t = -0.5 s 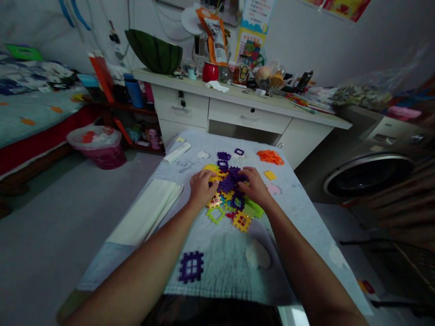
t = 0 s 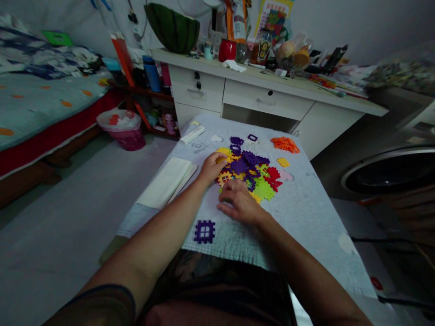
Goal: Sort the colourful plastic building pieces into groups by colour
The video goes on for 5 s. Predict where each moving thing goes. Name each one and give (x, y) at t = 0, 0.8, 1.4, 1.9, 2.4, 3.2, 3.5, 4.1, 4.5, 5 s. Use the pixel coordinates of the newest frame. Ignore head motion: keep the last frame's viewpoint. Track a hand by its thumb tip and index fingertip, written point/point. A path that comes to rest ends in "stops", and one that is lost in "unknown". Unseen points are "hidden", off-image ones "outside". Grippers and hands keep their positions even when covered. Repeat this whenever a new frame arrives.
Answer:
purple window tile: (205, 232) (213, 218) (246, 167) hidden hidden hidden hidden hidden hidden hidden
bunch of orange building pieces: (284, 144) (284, 144) (284, 144) (282, 141) (279, 140) (274, 146) (242, 157) (246, 162) stops
orange building tile: hidden hidden hidden hidden hidden (291, 139) (291, 139) (287, 146) (286, 149) (270, 147)
left hand: (225, 162)/(227, 158) (225, 162)/(227, 159) (233, 163)/(233, 160) (235, 167)/(235, 159) (235, 167)/(235, 159) (235, 163)/(235, 159) (230, 158)/(230, 149) (237, 168)/(235, 157) (236, 167)/(235, 158) (233, 164)/(232, 159)
right hand: (218, 208)/(220, 203) (217, 215)/(216, 211) (254, 161)/(253, 160) (278, 144)/(296, 137) (272, 143)/(285, 136) (272, 151)/(273, 142) (246, 160)/(247, 143) unknown

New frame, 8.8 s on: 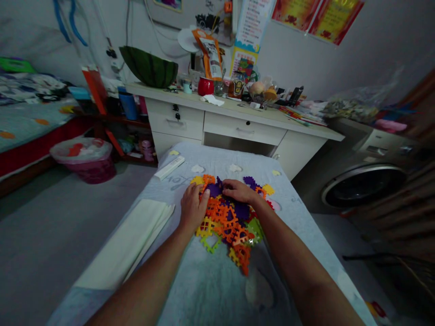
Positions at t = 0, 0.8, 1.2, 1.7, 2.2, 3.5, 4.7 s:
pile of multicoloured building pieces: (227, 216) (230, 214) (235, 210) (236, 211) (230, 212) (229, 217) (226, 216)
left hand: (207, 191)/(206, 187) (219, 204)/(214, 187) (228, 214)/(228, 199) (219, 204)/(218, 197) (208, 203)/(206, 194) (225, 198)/(223, 180) (220, 186)/(210, 171)
right hand: (223, 193)/(219, 191) (234, 240)/(232, 205) (243, 215)/(244, 196) (261, 201)/(268, 193) (254, 205)/(250, 198) (238, 186)/(234, 183) (230, 176)/(231, 181)

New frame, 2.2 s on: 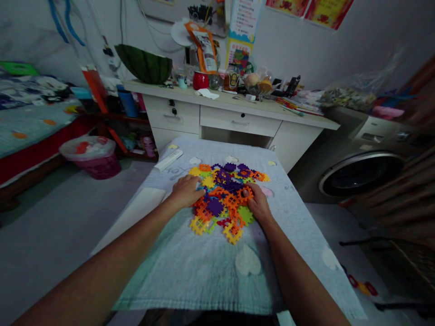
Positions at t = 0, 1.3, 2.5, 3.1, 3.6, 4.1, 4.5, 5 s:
left hand: (204, 190)/(202, 182) (219, 186)/(218, 170) (214, 175)/(205, 162) (218, 183)/(216, 171) (199, 238)/(204, 193) (215, 213)/(211, 181) (228, 203)/(221, 175) (219, 205)/(214, 180)
right hand: (245, 191)/(243, 185) (230, 174)/(228, 172) (223, 165)/(225, 170) (247, 188)/(246, 183) (242, 232)/(246, 193) unknown

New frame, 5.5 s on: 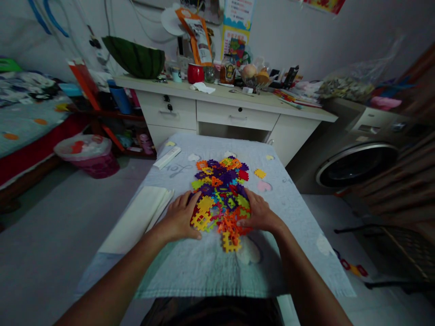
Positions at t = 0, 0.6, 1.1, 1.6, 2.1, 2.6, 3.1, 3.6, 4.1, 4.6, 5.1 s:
pile of multicoloured building pieces: (222, 197) (224, 191) (225, 183) (224, 194) (224, 192) (224, 182) (219, 186) (219, 187) (220, 187) (225, 184) (229, 189)
left hand: (199, 234)/(200, 192) (218, 216)/(218, 181) (224, 191)/(218, 167) (206, 216)/(201, 179) (226, 229)/(225, 197) (223, 191)/(222, 176) (205, 168)/(203, 163) (201, 160)/(196, 154) (202, 167)/(195, 165) (226, 181)/(217, 169) (236, 184)/(230, 161)
right hand: (237, 223)/(243, 188) (229, 196)/(236, 174) (232, 180)/(234, 166) (240, 229)/(244, 191) (236, 217)/(232, 193) (229, 179)/(234, 164) (238, 175)/(239, 170) (238, 175)/(239, 169) (241, 173)/(246, 169) (234, 176)/(241, 167) (240, 171)/(240, 163)

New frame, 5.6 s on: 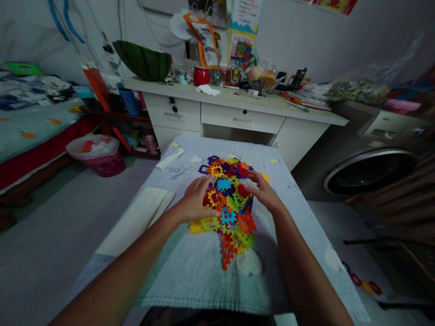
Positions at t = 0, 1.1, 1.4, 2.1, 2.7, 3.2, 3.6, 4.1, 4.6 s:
pile of multicoloured building pieces: (226, 199) (226, 200) (227, 196) (228, 199) (227, 203) (229, 193) (227, 186) (223, 184) (223, 183)
left hand: (219, 213)/(215, 176) (217, 217)/(216, 184) (225, 203)/(221, 175) (209, 202)/(207, 173) (221, 256)/(225, 207) (226, 211)/(224, 197) (213, 183)/(212, 172) (208, 181)/(204, 174) (208, 180)/(206, 173)
right hand: (244, 187)/(246, 172) (231, 199)/(236, 182) (234, 193)/(236, 181) (246, 194)/(253, 175) (235, 245)/(236, 205) (239, 213)/(236, 191) (234, 198)/(235, 184) (223, 209)/(225, 181) (221, 201)/(226, 177)

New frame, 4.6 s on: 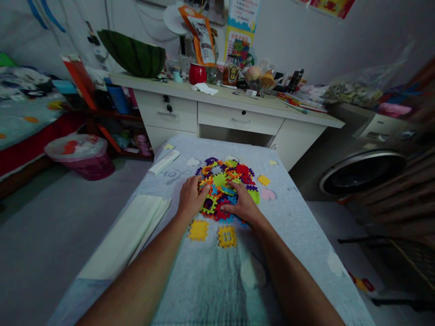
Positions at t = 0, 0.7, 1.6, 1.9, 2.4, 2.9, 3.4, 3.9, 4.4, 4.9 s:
pile of multicoloured building pieces: (222, 188) (221, 191) (220, 189) (219, 189) (221, 190) (224, 197) (223, 199) (225, 197) (217, 197) (223, 205)
left hand: (207, 185)/(205, 178) (206, 184)/(204, 177) (208, 184)/(206, 175) (212, 186)/(207, 175) (215, 192)/(206, 174) (207, 184)/(205, 179) (205, 182)/(204, 178) (203, 182)/(204, 177) (197, 181)/(198, 173) (207, 186)/(206, 175)
right hand: (221, 208)/(226, 182) (221, 204)/(223, 183) (227, 165)/(229, 160) (225, 161)/(225, 158) (219, 163)/(221, 162) (221, 177)/(231, 179) (228, 186)/(227, 185) (240, 168)/(240, 171) (202, 162)/(205, 163) (215, 172)/(216, 176)

